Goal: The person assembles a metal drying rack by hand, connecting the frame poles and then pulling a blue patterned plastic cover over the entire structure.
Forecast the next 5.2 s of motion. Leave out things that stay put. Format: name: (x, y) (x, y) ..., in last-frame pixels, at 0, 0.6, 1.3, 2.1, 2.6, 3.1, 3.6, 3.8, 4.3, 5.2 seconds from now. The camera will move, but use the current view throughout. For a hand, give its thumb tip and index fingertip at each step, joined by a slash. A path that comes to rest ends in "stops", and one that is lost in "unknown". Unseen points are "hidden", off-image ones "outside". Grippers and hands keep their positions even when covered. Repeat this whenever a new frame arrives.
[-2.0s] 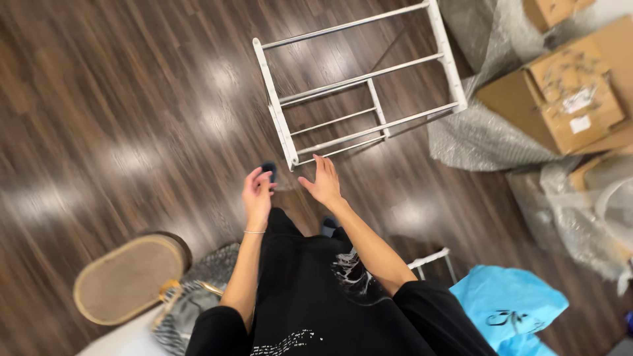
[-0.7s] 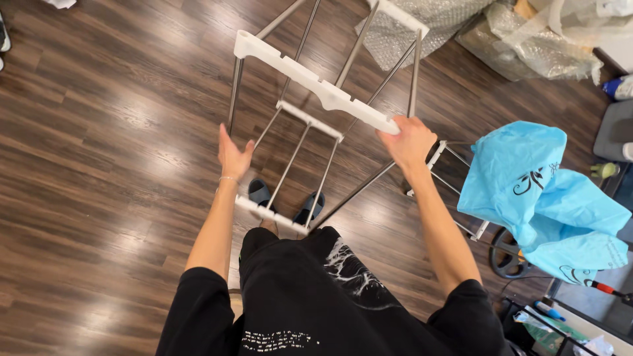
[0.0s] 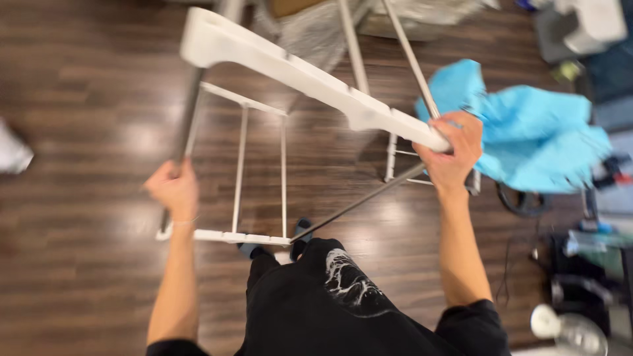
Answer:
metal rack frame with white plastic ends: (302, 129) (388, 111) (628, 244) outside outside outside outside outside outside outside
blue patterned plastic cover: (519, 133) (519, 133) (519, 133) (519, 133) (519, 133) (519, 133) (519, 133) (514, 121) (509, 126) (503, 135)
left hand: (186, 156)/(179, 180) (245, 72)/(234, 90) (487, 114)/(471, 127) (614, 128)/(590, 143) outside (524, 143)/(510, 133) (469, 153)/(454, 145) (459, 149)/(455, 147) (420, 160)/(418, 162) (431, 175)/(426, 167)
right hand: (415, 134)/(434, 120) (489, 215)/(467, 221) outside outside outside outside outside outside outside outside

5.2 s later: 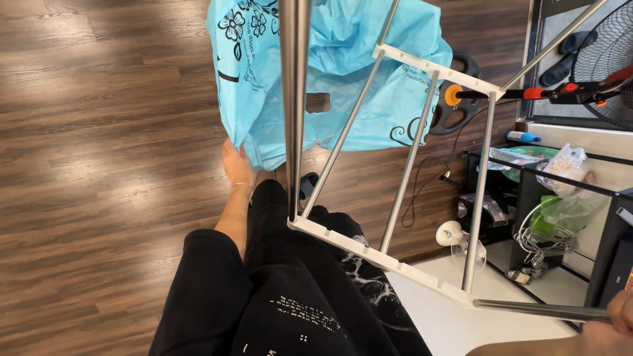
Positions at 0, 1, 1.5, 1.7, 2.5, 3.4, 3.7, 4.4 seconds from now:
metal rack frame with white plastic ends: (410, 168) (414, 170) (430, 190) (443, 207) (464, 275) (505, 265) (509, 262) outside
blue patterned plastic cover: (321, 79) (314, 74) (301, 64) (304, 58) (322, 69) (326, 59) (322, 59) (333, 69)
left hand: (242, 146)/(232, 136) (267, 142)/(256, 130) (354, 142)/(346, 121) (361, 144)/(350, 120) (419, 143)/(410, 139) (410, 147)/(416, 143) (398, 159)/(414, 143) (490, 121)/(502, 77)

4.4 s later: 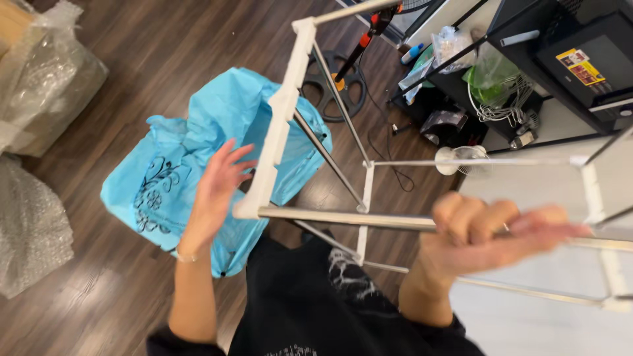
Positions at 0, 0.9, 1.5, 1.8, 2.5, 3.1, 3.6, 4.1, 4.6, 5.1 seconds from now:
metal rack frame with white plastic ends: (425, 188) (329, 190) (321, 161) (306, 180) (310, 236) (322, 206) (336, 253) (310, 291) outside outside
left hand: (238, 178)/(233, 140) (243, 240)/(237, 214) (301, 272)/(296, 267) (296, 300)/(292, 298) outside (303, 349)/(297, 346) (296, 342)/(293, 344) (305, 350)/(292, 333) (264, 310)/(234, 302) (169, 303)/(55, 314)
right hand: (598, 260)/(531, 229) (130, 296)/(141, 286) (218, 57)/(213, 23) unknown

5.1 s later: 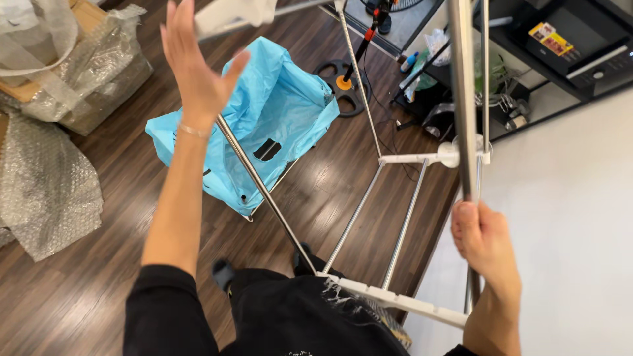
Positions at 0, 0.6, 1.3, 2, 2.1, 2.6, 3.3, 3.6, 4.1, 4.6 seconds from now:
metal rack frame with white plastic ends: (381, 158) (303, 183) (288, 122) (266, 89) (264, 87) (280, 98) (277, 95) (277, 94) (285, 106) (292, 112)
blue patterned plastic cover: (247, 127) (247, 127) (247, 127) (247, 127) (247, 127) (244, 121) (222, 111) (236, 125) (233, 110) (197, 73)
left hand: (245, 51)/(191, 4) (180, 107)/(164, 102) (184, 148)/(167, 155) (174, 100)/(176, 98) (190, 101)/(186, 101) (201, 122)/(198, 126) (129, 157)/(136, 133) (166, 145)/(165, 151) (161, 121)/(160, 127) (129, 91)/(126, 94)
right hand: (463, 202)/(458, 227) (431, 268)/(439, 282) (303, 34)/(310, 56) (281, 69)/(264, 76) (281, 69)/(264, 76) (304, 85)/(284, 88) (299, 77)/(281, 83) (299, 71)/(283, 80) (317, 76)/(300, 85) (316, 85)/(302, 95)

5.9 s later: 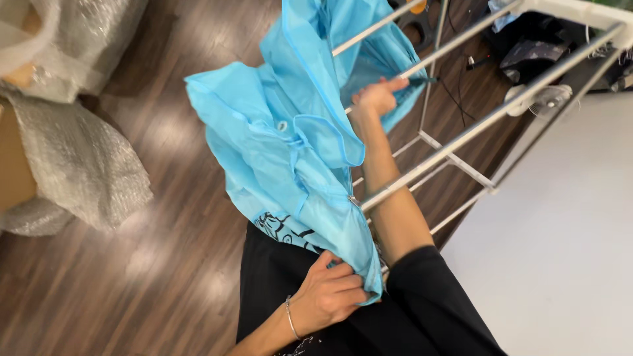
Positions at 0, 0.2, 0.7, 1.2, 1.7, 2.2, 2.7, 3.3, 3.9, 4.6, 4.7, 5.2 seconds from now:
metal rack frame with white plastic ends: (445, 129) (444, 126) (442, 120) (440, 110) (426, 107) (432, 111) (423, 123) (418, 127) (381, 130) (360, 99) (358, 97) (350, 102)
blue patterned plastic cover: (302, 138) (310, 166) (305, 178) (302, 167) (323, 189) (335, 183) (361, 187) (362, 188) (306, 209) (270, 194) (272, 193) (272, 188)
left hand: (361, 307)/(361, 303) (371, 330)/(377, 322) (333, 291)/(285, 268) (389, 308)/(397, 301) (395, 258)/(354, 255) (388, 241)/(383, 231) (403, 246)/(398, 236) (407, 263)/(398, 254) (393, 270)/(386, 272) (276, 132)/(238, 146) (279, 127)/(235, 142) (242, 113)/(234, 113)
right hand: (407, 84)/(377, 85) (398, 87)/(365, 88) (388, 85)/(355, 85) (392, 78)/(356, 78) (380, 87)/(345, 90) (363, 113)/(342, 118) (440, 116)/(419, 112) (476, 1)/outside (444, 13)/(422, 13) outside outside (392, 3)/outside

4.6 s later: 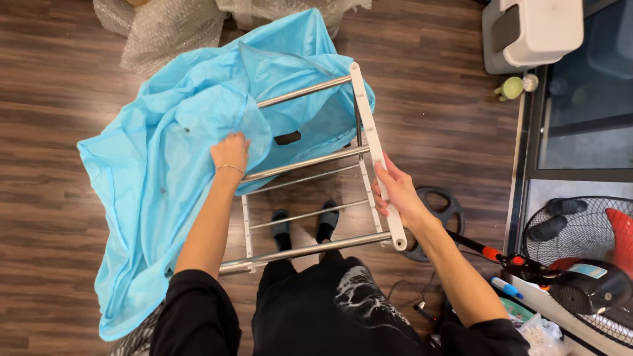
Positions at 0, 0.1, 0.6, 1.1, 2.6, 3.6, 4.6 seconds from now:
metal rack frame with white plastic ends: (297, 178) (297, 175) (290, 171) (299, 209) (348, 191) (337, 213) (297, 217)
blue patterned plastic cover: (198, 158) (197, 156) (197, 149) (230, 144) (242, 163) (261, 156) (226, 164)
left hand: (257, 144)/(230, 118) (260, 143)/(230, 112) (250, 104)/(249, 99) (340, 137)/(337, 131) (314, 127)/(312, 110) (368, 209)/(361, 193) (251, 242)/(231, 222)
right hand: (376, 164)/(377, 146) (374, 162)/(374, 146) (365, 160)/(368, 144) (350, 163)/(357, 148) (308, 185)/(307, 165) (302, 181)/(294, 171) (309, 148)/(305, 164)

